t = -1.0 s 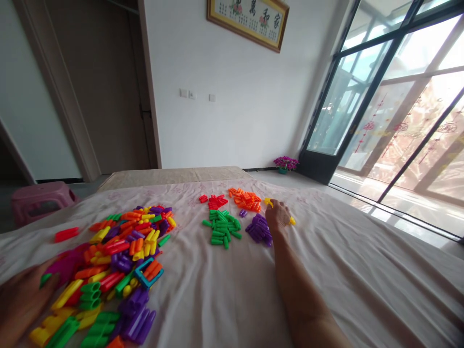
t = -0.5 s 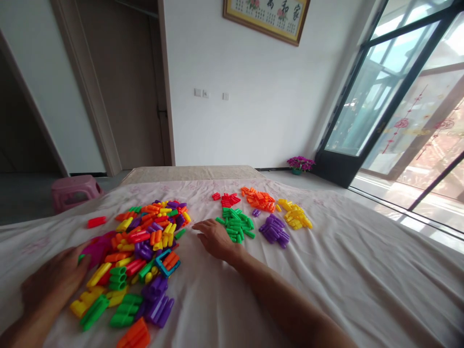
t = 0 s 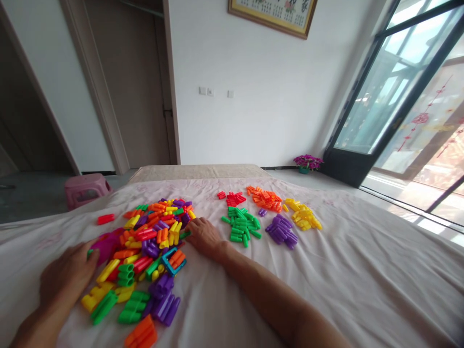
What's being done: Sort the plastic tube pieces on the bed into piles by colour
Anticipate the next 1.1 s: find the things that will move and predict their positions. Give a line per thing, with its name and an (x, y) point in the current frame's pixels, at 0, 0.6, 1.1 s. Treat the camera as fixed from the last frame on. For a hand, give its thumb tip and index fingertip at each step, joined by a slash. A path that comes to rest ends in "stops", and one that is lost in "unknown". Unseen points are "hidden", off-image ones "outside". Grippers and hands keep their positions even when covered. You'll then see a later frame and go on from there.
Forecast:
single green tube: (184, 235) (219, 215) (226, 221)
left hand: (94, 248)/(95, 242) (99, 238)/(104, 231) (98, 242)/(103, 240)
right hand: (186, 238)/(187, 232) (226, 215)/(221, 216) (230, 215)/(224, 216)

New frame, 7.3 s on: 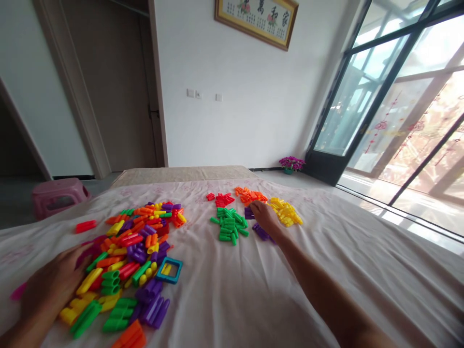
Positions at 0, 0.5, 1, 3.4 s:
right hand: (252, 206)/(250, 212) (240, 212)/(237, 213) (170, 250)/(159, 247) (180, 243)/(181, 241)

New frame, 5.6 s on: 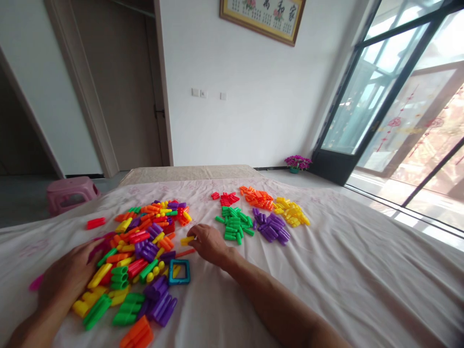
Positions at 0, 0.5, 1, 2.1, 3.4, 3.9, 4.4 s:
blue square frame: (180, 272) (180, 272) (180, 272) (200, 223) stops
small yellow tube piece: (188, 240) (270, 201) hidden hidden hidden hidden hidden
purple tube piece: (167, 257) (167, 257) (167, 257) (167, 257) (187, 244) (258, 214) hidden
right hand: (191, 241)/(189, 236) (271, 203)/(270, 198) (224, 218)/(218, 216) (203, 234)/(200, 227) (189, 246)/(185, 243) (261, 213)/(258, 213) (202, 240)/(195, 242)

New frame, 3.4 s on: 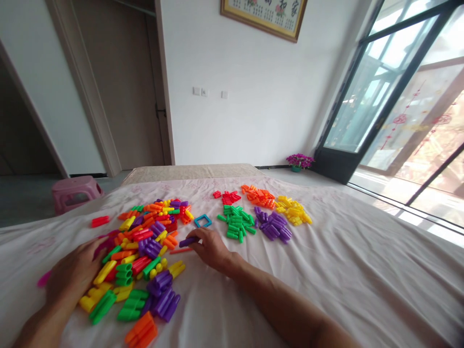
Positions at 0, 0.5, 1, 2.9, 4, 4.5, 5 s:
purple tube piece: (189, 242) (260, 212) hidden hidden hidden hidden hidden
purple triple tube block: (167, 304) (167, 304) (167, 304) (167, 304) (240, 211) (270, 222) hidden
right hand: (191, 244)/(187, 241) (263, 212)/(259, 211) (204, 238)/(197, 240) (257, 210)/(251, 209) (238, 216)/(238, 213) (274, 214)/(274, 215) (212, 229)/(205, 225)

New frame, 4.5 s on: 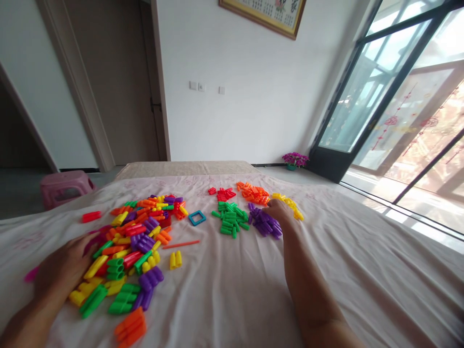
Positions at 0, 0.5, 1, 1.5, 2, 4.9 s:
purple tube block: (152, 278) (152, 278) (152, 281) (198, 225) (252, 218) hidden
right hand: (267, 211)/(268, 211) (206, 224)/(199, 221) (147, 300)/(145, 273) (194, 234)/(192, 221) (255, 221)/(250, 218) (174, 273)/(169, 260)

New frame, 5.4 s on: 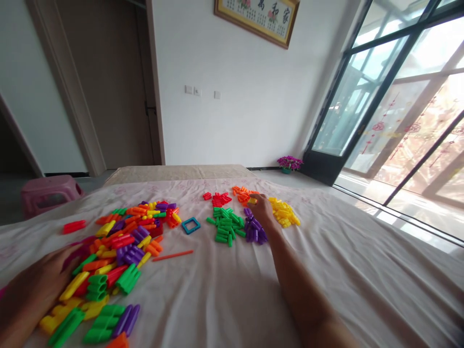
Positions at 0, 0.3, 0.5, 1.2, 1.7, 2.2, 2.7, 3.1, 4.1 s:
yellow double tube: (253, 200) (268, 201) hidden hidden hidden hidden hidden hidden hidden
orange tube piece: (154, 247) (154, 247) (154, 247) (155, 246) (217, 201) hidden hidden hidden hidden
orange triple tube block: (119, 342) (119, 342) (119, 342) (119, 342) (119, 342) (119, 342) (119, 342) (119, 342) outside
right hand: (251, 203)/(250, 196) (268, 203)/(267, 195) (240, 205)/(235, 199) (151, 253)/(152, 245) (215, 204)/(214, 198) (224, 201)/(218, 196) (164, 245)/(161, 244) (168, 239)/(169, 238) (206, 213)/(201, 204)

